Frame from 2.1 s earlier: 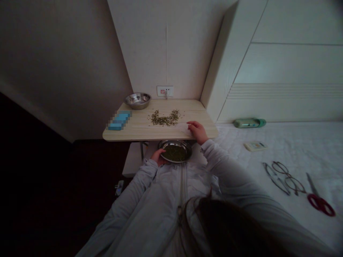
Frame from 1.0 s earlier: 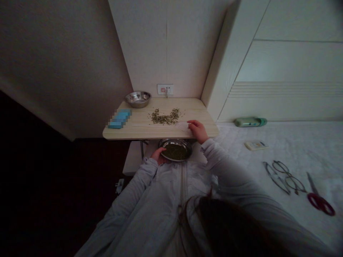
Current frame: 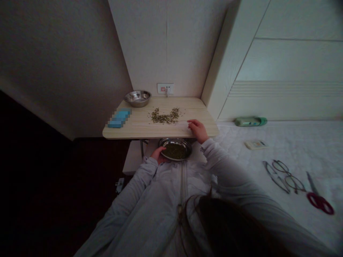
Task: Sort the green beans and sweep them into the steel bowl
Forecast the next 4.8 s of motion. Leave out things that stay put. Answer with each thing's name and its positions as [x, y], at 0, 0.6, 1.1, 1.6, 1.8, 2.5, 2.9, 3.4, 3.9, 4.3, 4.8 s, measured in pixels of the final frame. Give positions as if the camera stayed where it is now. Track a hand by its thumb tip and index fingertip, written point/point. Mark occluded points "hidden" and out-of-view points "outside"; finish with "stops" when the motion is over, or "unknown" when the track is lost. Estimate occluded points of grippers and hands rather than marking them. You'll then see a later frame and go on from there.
clear plastic scraper: [183, 126] [182, 125] [182, 125] [182, 125] [182, 125] [182, 125] [184, 124] [184, 117] [181, 120] [180, 123] [178, 125]
right hand: [190, 125]/[187, 122] [190, 125]/[187, 123] [190, 125]/[187, 123] [190, 125]/[187, 123] [190, 125]/[187, 123] [190, 125]/[187, 123] [192, 123]/[189, 121] [189, 117]/[187, 115] [186, 119]/[184, 118] [185, 121]/[182, 119] [185, 123]/[182, 122]

